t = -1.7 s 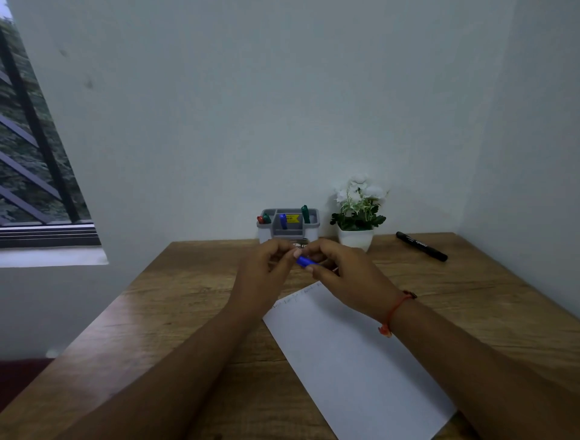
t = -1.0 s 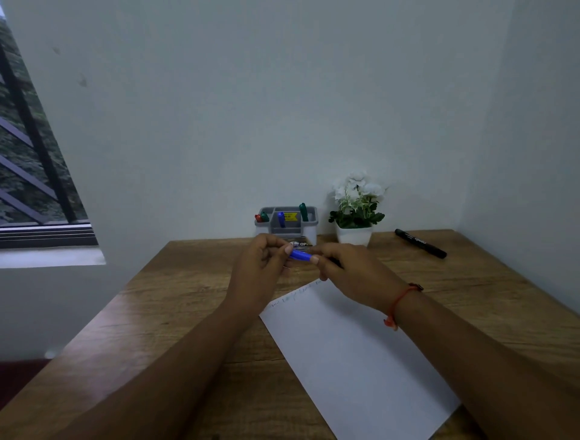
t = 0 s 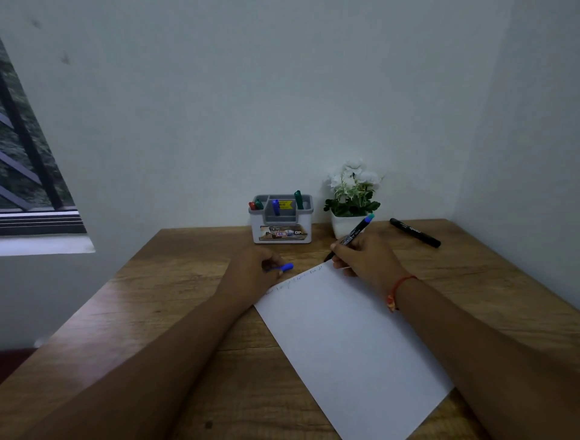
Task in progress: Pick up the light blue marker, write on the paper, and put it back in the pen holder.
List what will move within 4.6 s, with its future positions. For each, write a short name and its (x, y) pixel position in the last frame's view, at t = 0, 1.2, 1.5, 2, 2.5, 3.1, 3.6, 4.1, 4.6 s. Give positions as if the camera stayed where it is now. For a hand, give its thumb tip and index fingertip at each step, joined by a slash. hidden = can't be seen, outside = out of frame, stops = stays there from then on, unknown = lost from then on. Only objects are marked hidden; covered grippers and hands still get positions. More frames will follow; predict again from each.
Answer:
left hand: (281, 268)/(284, 259) (286, 291)/(295, 277) stops
right hand: (332, 244)/(333, 253) (334, 254)/(340, 266) (335, 255)/(341, 267) (335, 254)/(341, 264) (337, 254)/(344, 264) (338, 252)/(343, 262) (341, 253)/(344, 261) (339, 251)/(343, 257) (343, 252)/(347, 257)

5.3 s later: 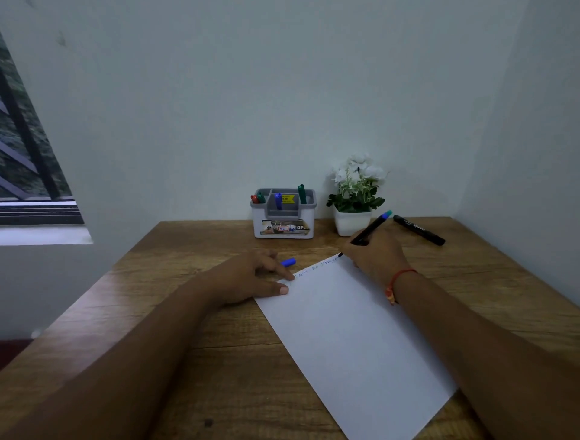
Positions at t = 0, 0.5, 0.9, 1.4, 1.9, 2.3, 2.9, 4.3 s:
light blue marker: (366, 233) (355, 234) (345, 235) (335, 236) (326, 236) (322, 233) (266, 162) (301, 185)
blue marker cap: (288, 262) (285, 263) (281, 251) (287, 246) (294, 241) (292, 238) (253, 158) (303, 179)
left hand: (290, 288)/(299, 275) (279, 261)/(275, 249) (276, 252)/(279, 242) (283, 248)/(289, 237) (292, 250)/(292, 236) (290, 244)/(289, 231) (250, 160)/(245, 147) (281, 184)/(282, 176)
right hand: (349, 246)/(352, 253) (335, 236)/(324, 244) (326, 233)/(325, 238) (325, 229)/(315, 235) (322, 224)/(318, 236) (322, 217)/(314, 233) (326, 225)/(325, 245) (327, 229)/(332, 245)

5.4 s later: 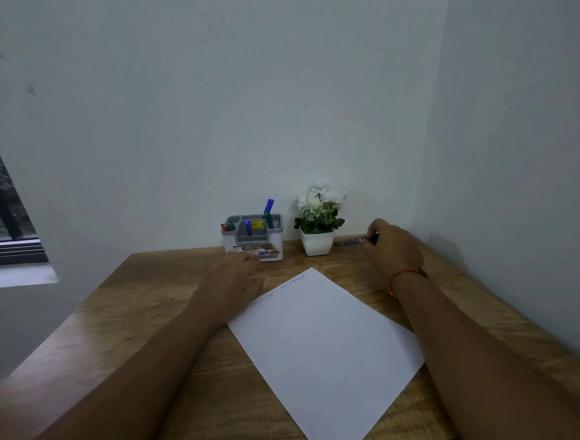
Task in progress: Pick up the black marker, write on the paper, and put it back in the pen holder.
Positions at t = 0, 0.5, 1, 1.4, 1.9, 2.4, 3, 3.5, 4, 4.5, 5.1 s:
black marker: (358, 240) (331, 231) (290, 259) (287, 262) (296, 261) (298, 242) (321, 244) (331, 248) (330, 257) stops
black marker cap: (373, 239) (343, 207) (279, 253) (276, 256) (263, 254) (257, 271) (251, 280) (255, 285) (263, 286) stops
left hand: (265, 272)/(261, 259) (272, 266)/(272, 256) (270, 251)/(276, 247) (269, 254)/(275, 252) (256, 251)/(261, 249) (259, 275)/(259, 266) (254, 285)/(252, 273) (255, 287)/(258, 280) (262, 288)/(266, 281) stops
right hand: (367, 237)/(369, 238) (334, 209)/(335, 208) (273, 256)/(278, 265) (273, 258)/(275, 262) (287, 261)/(287, 256) (303, 257)/(298, 256) (299, 252)/(299, 260) (311, 252)/(311, 260) (312, 263)/(314, 271) stops

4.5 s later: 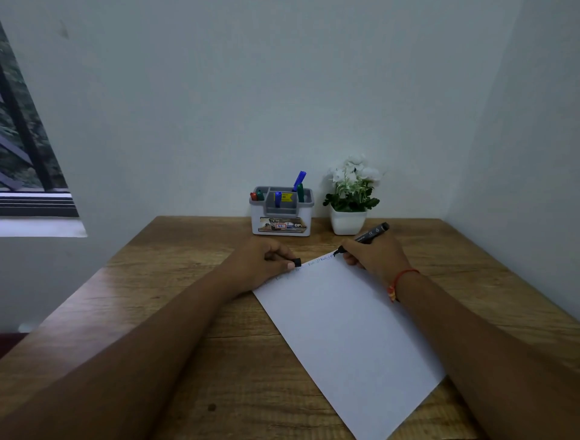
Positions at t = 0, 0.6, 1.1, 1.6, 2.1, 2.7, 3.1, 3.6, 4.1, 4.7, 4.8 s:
black marker: (362, 239) (364, 238) (365, 237) (365, 237) (365, 237) (372, 233) (303, 256) (293, 269) (295, 268) stops
black marker cap: (295, 262) (295, 264) (296, 264) (296, 264) (296, 264) (296, 263) (274, 267) stops
left hand: (294, 263)/(298, 256) (294, 264)/(298, 257) (295, 265)/(298, 257) (295, 264)/(299, 258) (294, 265)/(298, 258) (295, 264)/(299, 258) (271, 271)/(273, 262) (267, 275)/(269, 266) stops
right hand: (343, 242)/(345, 251) (346, 242)/(347, 252) (347, 242)/(349, 254) (346, 241)/(349, 252) (347, 241)/(349, 253) (354, 236)/(356, 252) (276, 261)/(279, 270) (268, 276)/(273, 285) (268, 273)/(274, 282) (272, 271)/(278, 283) (274, 273)/(278, 285)

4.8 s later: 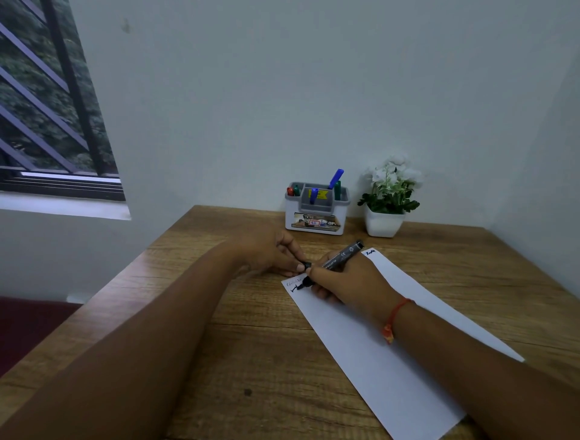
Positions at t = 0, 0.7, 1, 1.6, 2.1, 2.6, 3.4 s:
black marker: (333, 264) (365, 242) (372, 231) (361, 238) (367, 230) (341, 197) (348, 183)
black marker cap: (306, 265) (304, 256) (308, 238) (327, 243) (335, 235) (315, 198) (343, 168)
left hand: (299, 270)/(303, 261) (300, 261)/(302, 252) (303, 244)/(305, 236) (319, 250)/(319, 240) (326, 238)/(327, 233) (309, 204)/(306, 194) (344, 167)/(344, 163)
right hand: (309, 268)/(312, 281) (338, 237)/(335, 242) (353, 219)/(345, 226) (341, 230)/(338, 236) (347, 225)/(346, 233) (393, 204)/(372, 221) (368, 218)/(371, 230)

